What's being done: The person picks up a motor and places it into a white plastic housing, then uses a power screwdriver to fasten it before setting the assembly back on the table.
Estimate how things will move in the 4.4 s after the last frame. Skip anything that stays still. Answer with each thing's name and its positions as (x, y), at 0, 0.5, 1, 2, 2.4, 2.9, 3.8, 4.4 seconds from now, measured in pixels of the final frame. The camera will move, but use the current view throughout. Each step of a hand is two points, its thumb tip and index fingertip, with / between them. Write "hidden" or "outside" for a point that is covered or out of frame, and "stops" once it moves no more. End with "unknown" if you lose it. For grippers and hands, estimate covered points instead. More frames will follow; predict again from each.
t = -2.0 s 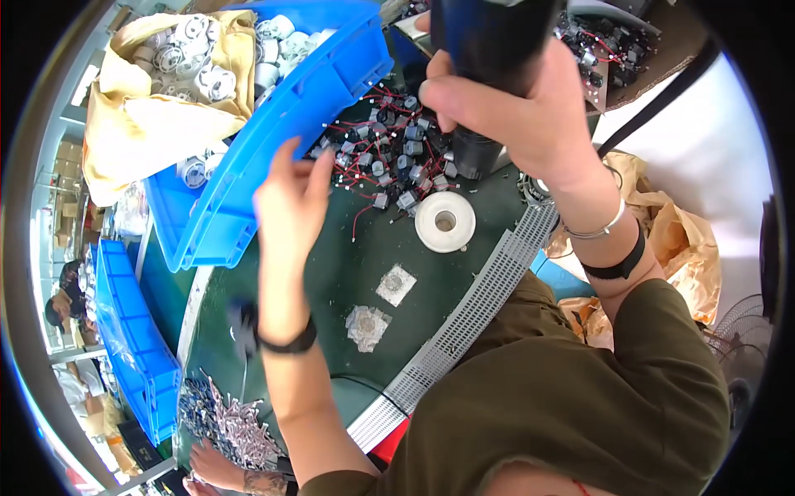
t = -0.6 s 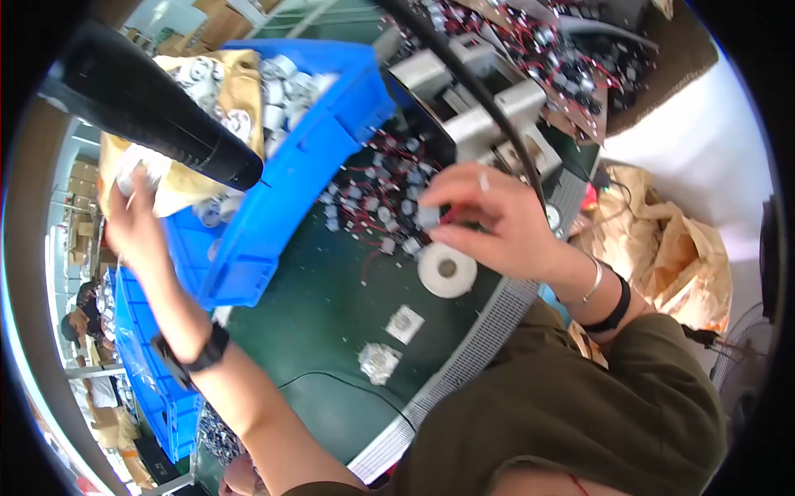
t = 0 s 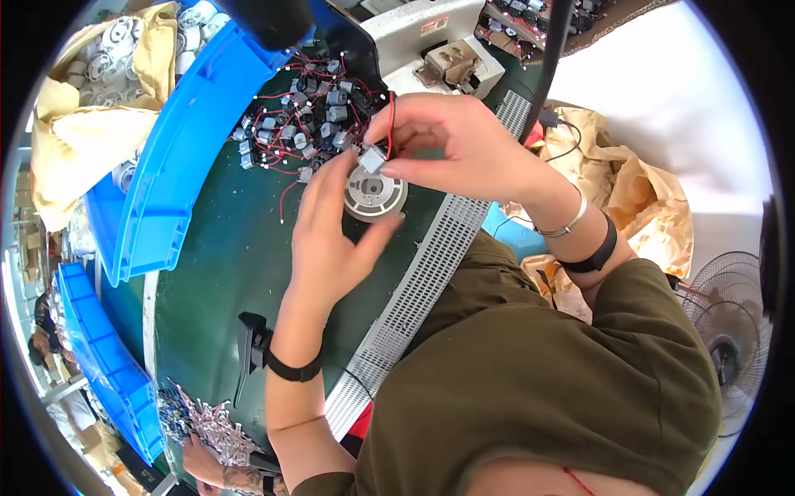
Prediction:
black power screwdriver: (267, 17) (267, 17) (267, 17) (436, 21) (496, 38) (399, 90) (393, 120) (465, 48)
white round plastic housing: (374, 193) (372, 189) (367, 189) (371, 188) (372, 188) (374, 187) (375, 187) (248, 217)
small motor with red wires: (371, 159) (375, 180) (372, 184) (361, 193) (363, 193) (371, 184) (376, 183) hidden
left hand: (382, 212)/(345, 149) (389, 223)/(334, 155) (388, 216)/(329, 174) (381, 217)/(365, 186) (382, 216)/(366, 184) (390, 211)/(372, 181) (394, 209)/(377, 181) (265, 241)/(242, 229)
right hand: (394, 166)/(373, 140) (390, 183)/(374, 156) (376, 152)/(338, 106) unknown

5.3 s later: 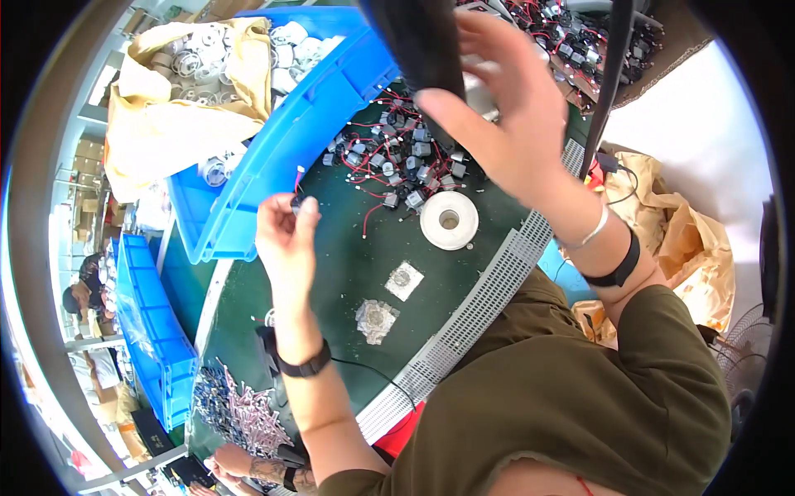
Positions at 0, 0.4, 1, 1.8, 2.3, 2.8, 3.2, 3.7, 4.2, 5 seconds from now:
black power screwdriver: (416, 43) (191, 50) (191, 50) (191, 50) (191, 50) (191, 50) (191, 50) (303, 38) (562, 99) (556, 103)
white round plastic housing: hidden hidden hidden (443, 222) (442, 224) (445, 220) (457, 212) (452, 215) (442, 221) hidden
small motor with red wires: (302, 203) (389, 231) (428, 213) (477, 181) (447, 217) (446, 216) (454, 211) (451, 215) (439, 218) hidden
left hand: (318, 203)/(299, 200) (396, 234)/(369, 214) (204, 136)/(199, 125) (451, 242)/(430, 214) (458, 238)/(426, 196) (465, 236)/(433, 196) (470, 239)/(460, 217) (457, 238)/(455, 212) (445, 242)/(445, 215) unknown
right hand: (422, 109)/(445, 33) (402, 222)/(390, 192) (447, 186)/(416, 157) (495, 191)/(477, 155) (453, 225)/(447, 208) (457, 222)/(451, 210) (428, 134)/(417, 91) (204, 10)/outside (548, 9)/(554, 16) (549, 14)/(552, 23)

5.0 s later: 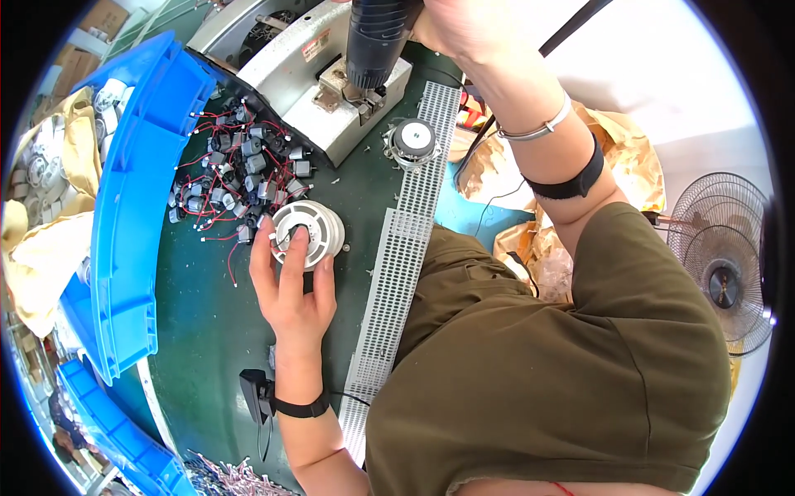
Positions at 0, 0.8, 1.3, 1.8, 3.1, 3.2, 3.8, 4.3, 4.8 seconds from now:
black power screwdriver: (379, 37) (388, 42) (379, 43) (399, 62) (335, 97) (335, 97) (344, 98) (355, 94) (351, 88)
white round plastic housing: hidden (305, 234) (307, 234) (285, 271) (270, 310) (270, 311) (267, 319) stops

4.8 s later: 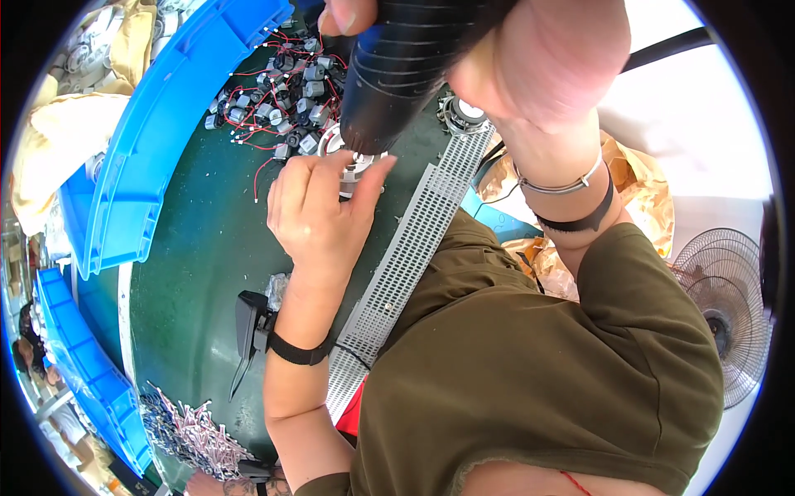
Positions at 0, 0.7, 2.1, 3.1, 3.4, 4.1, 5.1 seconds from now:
black power screwdriver: (410, 60) (400, 60) (348, 21) hidden hidden hidden hidden
white round plastic housing: (352, 156) (351, 151) (153, 375) hidden hidden hidden hidden
small motor with red wires: hidden hidden (218, 114) (306, 115) (323, 104) (367, 101) (355, 149)
left hand: (379, 162)/(349, 159) (382, 174)/(357, 156) (229, 106)/(207, 122) (126, 90)/(119, 79) (70, 112)/(63, 104) (370, 182)/(348, 117) (381, 180)/(330, 123)

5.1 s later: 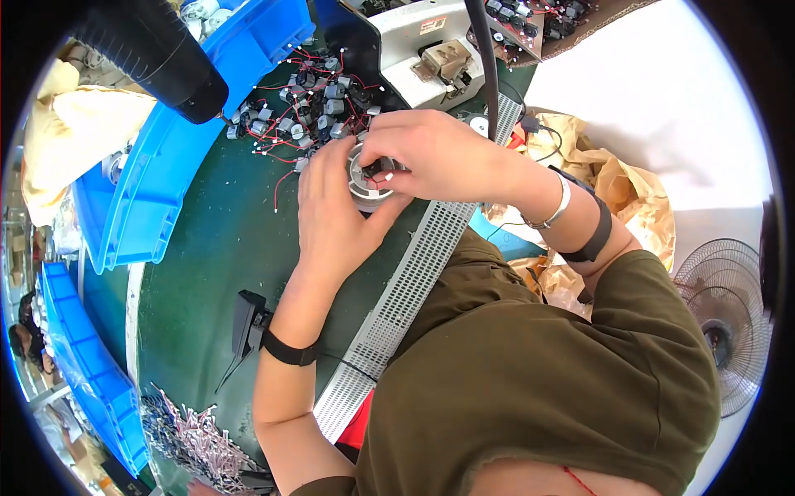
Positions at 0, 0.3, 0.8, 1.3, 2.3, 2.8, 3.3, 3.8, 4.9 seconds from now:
black power screwdriver: (159, 56) (159, 56) outside (490, 31) (485, 44) (485, 70) (415, 88) (399, 115) (383, 57)
white round plastic housing: (374, 175) (367, 175) (377, 174) (377, 171) (377, 171) (372, 173) (373, 175) (373, 175) (175, 348)
small motor with red wires: (375, 167) (371, 172) (373, 172) (362, 181) (363, 182) (364, 177) (370, 173) (372, 175) hidden
left hand: (397, 197)/(352, 142) (389, 210)/(360, 182) (385, 210)/(376, 170) (374, 207)/(366, 174) (375, 209)/(369, 173) (378, 203)/(369, 172) (383, 201)/(371, 172) (384, 204)/(374, 174) (232, 227)/(207, 218)
right hand: (382, 180)/(372, 162) (355, 90)/(329, 37) unknown

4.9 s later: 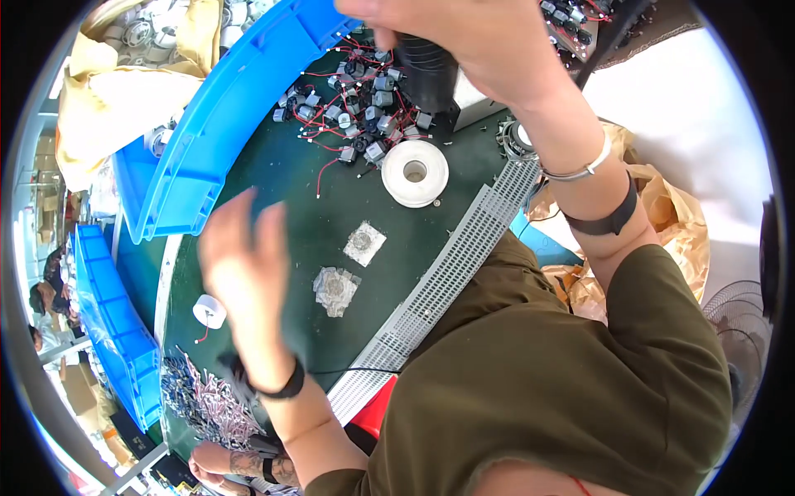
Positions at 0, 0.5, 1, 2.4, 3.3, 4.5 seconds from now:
black power screwdriver: (426, 56) outside outside outside outside outside
white round plastic housing: hidden hidden hidden (214, 141) (412, 178) (412, 169)
small motor with red wires: hidden (332, 174) (350, 158) (448, 104) (415, 171) (410, 167)
left hand: (269, 211)/(245, 201) (311, 179)/(325, 188) (177, 137)/(173, 130) (228, 164)/(220, 155) (431, 196)/(394, 137) (419, 194)/(412, 162)
right hand: outside (339, 195)/(320, 165) (376, 183)/(357, 164) (464, 115)/(453, 98) (421, 177)/(402, 163) unknown

